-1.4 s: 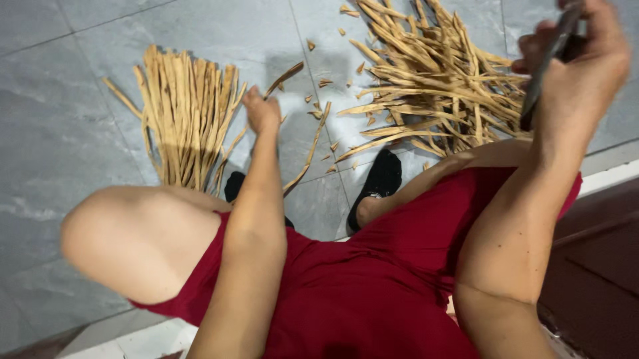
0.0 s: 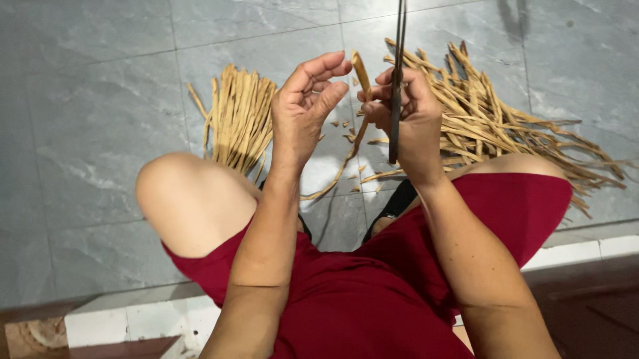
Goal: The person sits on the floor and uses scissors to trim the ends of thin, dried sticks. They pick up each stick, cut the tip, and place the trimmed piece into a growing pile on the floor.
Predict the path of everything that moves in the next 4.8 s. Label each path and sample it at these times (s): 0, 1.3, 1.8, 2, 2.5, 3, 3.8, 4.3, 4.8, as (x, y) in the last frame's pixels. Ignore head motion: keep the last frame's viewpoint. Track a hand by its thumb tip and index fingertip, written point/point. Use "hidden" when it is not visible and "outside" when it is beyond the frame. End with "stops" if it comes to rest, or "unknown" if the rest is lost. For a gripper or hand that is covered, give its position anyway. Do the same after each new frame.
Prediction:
large dark metal scissors: (397, 85) (354, 105) (346, 105) (336, 100) (340, 99) (545, 93) (539, 50) (480, 64) (377, 88)
dried tan stick: (364, 105) (336, 124) (327, 130) (320, 128) (317, 113) (526, 44) hidden hidden hidden
dried tan stick: hidden hidden hidden hidden hidden hidden (285, 104) (305, 64) (343, 92)
left hand: (346, 90)/(340, 61) (323, 87)/(321, 84) (311, 79)/(314, 80) (303, 76)/(305, 76) (296, 72)/(299, 70) (270, 64)/(269, 59) (295, 99)/(287, 86) (316, 44)/(298, 32) (345, 51)/(339, 22)
right hand: (367, 102)/(383, 81) (326, 136)/(354, 91) (320, 136)/(346, 98) (314, 127)/(336, 95) (318, 108)/(325, 90) (569, 60)/(538, 56) (508, 69)/(528, 53) (457, 77)/(470, 53) (355, 109)/(360, 85)

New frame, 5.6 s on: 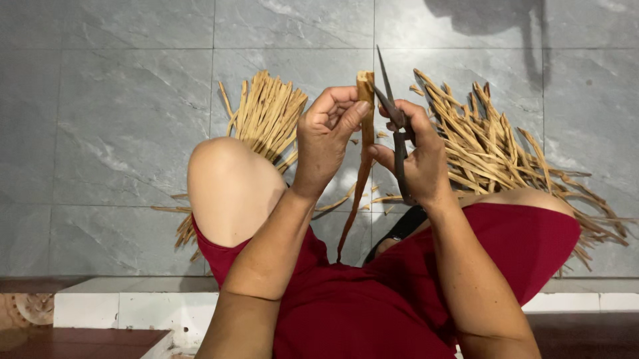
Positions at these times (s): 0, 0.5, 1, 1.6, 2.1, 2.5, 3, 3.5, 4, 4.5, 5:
large dark metal scissors: (396, 125) (389, 126) (383, 128) (365, 126) (395, 103) (614, 173) (577, 163) (530, 102) (474, 109) (414, 113) (394, 117)
dried tan stick: (365, 160) (367, 164) (362, 167) (347, 165) (373, 127) hidden hidden hidden hidden hidden hidden
dried tan stick: hidden hidden hidden hidden hidden hidden hidden (320, 143) (373, 90) (384, 125) (362, 138)
left hand: (365, 105)/(366, 96) (367, 112)/(369, 111) (362, 109)/(364, 112) (341, 105)/(343, 105) (339, 105)/(339, 95) (321, 89)/(320, 80) (330, 116)/(327, 115) (316, 133)/(315, 130) (384, 80)/(380, 77) (387, 83)/(397, 71) (357, 87)/(362, 81)
right hand: (367, 150)/(391, 106) (361, 157)/(387, 113) (356, 157)/(378, 119) (341, 144)/(356, 128) (378, 109)/(379, 107) (624, 128)/(620, 115) (556, 140)/(579, 120) (504, 120)/(524, 98) (447, 116)/(463, 96) (383, 134)/(391, 112) (366, 140)/(382, 105)

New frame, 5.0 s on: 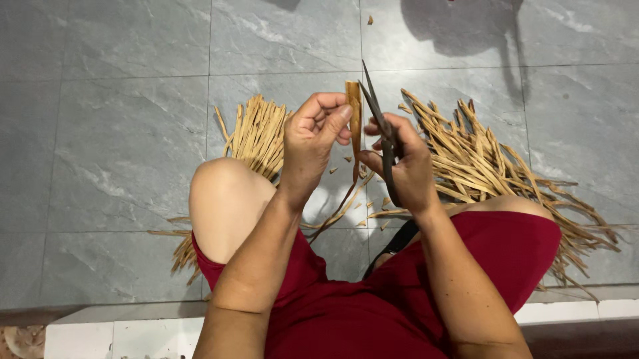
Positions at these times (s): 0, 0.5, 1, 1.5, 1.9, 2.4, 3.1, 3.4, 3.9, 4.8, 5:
large dark metal scissors: (384, 135) (377, 132) (372, 133) (369, 138) (441, 114) (458, 120) (475, 125) (459, 115) (443, 126) (401, 143) (393, 145)
dried tan stick: (355, 155) (359, 162) (357, 175) (347, 175) (404, 150) hidden hidden hidden hidden hidden hidden
dried tan stick: hidden hidden hidden hidden hidden hidden (310, 173) (362, 130) (394, 160) (376, 164) (376, 166)
left hand: (348, 108)/(352, 103) (353, 117)/(356, 118) (349, 115)/(351, 119) (336, 118)/(340, 118) (330, 114)/(334, 103) (315, 109)/(311, 107) (316, 155)/(313, 153) (372, 115)/(366, 115) (394, 136)/(393, 135) (370, 132)/(372, 124) (368, 130)/(373, 128)
right hand: (359, 156)/(373, 123) (353, 159)/(372, 119) (348, 157)/(364, 128) (347, 155)/(359, 135) (452, 110)/(424, 112) (553, 129)/(549, 122) (463, 141)/(468, 122) (436, 127)/(450, 110) (407, 138)/(423, 121) (372, 163)/(392, 133) (363, 174)/(388, 137)

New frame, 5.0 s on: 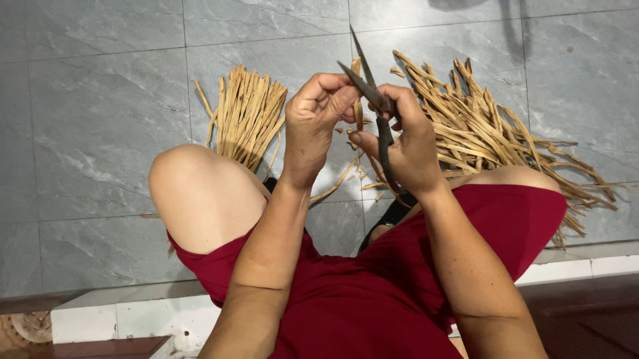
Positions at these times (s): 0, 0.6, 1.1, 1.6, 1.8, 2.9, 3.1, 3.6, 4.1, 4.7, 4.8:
large dark metal scissors: (380, 106) (371, 106) (348, 94) (329, 98) (343, 90) (551, 70) (510, 71) (444, 63) (394, 87) (355, 134) (357, 117)
dried tan stick: (359, 128) (357, 133) (344, 140) (322, 140) (329, 133) hidden hidden hidden hidden hidden hidden
dried tan stick: hidden hidden hidden hidden hidden (280, 116) (282, 126) (320, 90) (372, 79) (327, 133) (320, 135)
left hand: (352, 89)/(356, 87) (347, 87)/(350, 93) (329, 78)/(333, 84) (301, 77)/(304, 80) (303, 73)/(306, 72) (293, 114)/(282, 103) (285, 123)/(278, 114) (333, 83)/(330, 81) (369, 68)/(376, 63) (318, 69)/(327, 51) (319, 66)/(323, 55)
right hand: (350, 139)/(375, 97) (339, 133)/(364, 101) (325, 125)/(342, 98) (310, 117)/(319, 98) (326, 109)/(329, 97) (532, 88)/(542, 65) (491, 87)/(504, 66) (424, 81)/(436, 56) (370, 101)/(373, 89) (332, 145)/(331, 130) (338, 134)/(340, 117)

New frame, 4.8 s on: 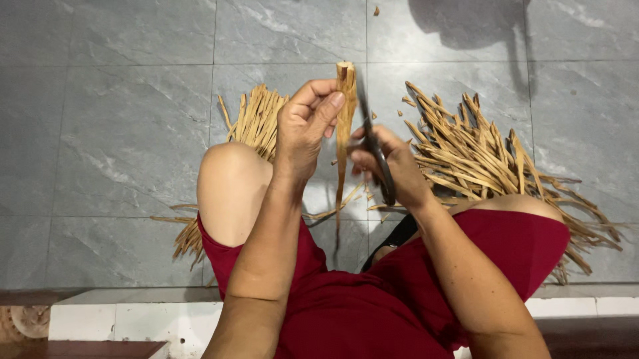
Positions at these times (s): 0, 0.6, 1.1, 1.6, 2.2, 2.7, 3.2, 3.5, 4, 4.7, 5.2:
large dark metal scissors: (371, 142) (383, 131) (397, 121) (394, 125) (379, 123) (376, 122) (363, 118) (348, 118) (348, 123) (604, 164) (546, 144)
dried tan stick: (341, 155) (360, 149) (370, 148) (367, 141) (366, 151) (364, 154) (350, 160) (336, 159) (335, 157) hidden hidden
left hand: (342, 93)/(346, 84) (350, 99)/(353, 93) (366, 111)/(360, 93) (354, 106)/(359, 85) (358, 107)/(360, 106) (355, 107)/(360, 110) (343, 105)/(350, 107) (323, 102)/(330, 100) (316, 98)/(318, 93) (350, 113)/(350, 105) (325, 138)/(318, 125)
right hand: (353, 156)/(355, 140) (358, 150)/(378, 114) (368, 141)/(380, 125) (366, 142)/(386, 116) (349, 155)/(382, 111) (347, 154)/(377, 116) (333, 150)/(363, 114) (325, 140)/(345, 116) (325, 127)/(333, 114) (601, 136)/(590, 123) (526, 141)/(537, 124)

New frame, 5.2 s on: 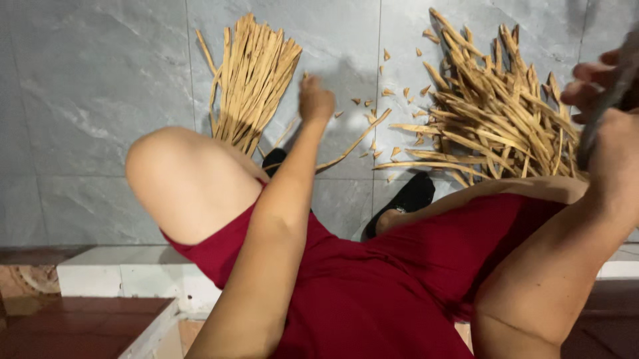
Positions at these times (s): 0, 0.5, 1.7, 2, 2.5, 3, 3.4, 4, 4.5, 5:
large dark metal scissors: (611, 100) (548, 49) (424, 35) (402, 51) (414, 59) (396, 62) (396, 66) (383, 62) (356, 60) (401, 51)
dried tan stick: hidden (293, 75) (370, 97) (360, 91) (352, 83) (374, 107) (376, 126) (364, 126) (344, 121) (370, 81)
dried tan stick: hidden (301, 75) (337, 121) stops
left hand: (327, 82)/(319, 65) (296, 62)/(290, 61) (405, 3)/outside (375, 11)/outside (347, 28)/outside (373, 51)/(378, 42) (377, 52)/(375, 57) (361, 53)/(364, 56) (332, 45)/(334, 46) (336, 35)/(341, 21)
right hand: (584, 94)/(605, 72) (526, 64)/(543, 41) (384, 65)/(392, 39) (366, 75)/(375, 49) (370, 92)/(409, 26) (353, 108)/(397, 37) (355, 104)/(397, 49) (343, 101)/(376, 48) (327, 90)/(345, 54) (385, 51)/(386, 40)

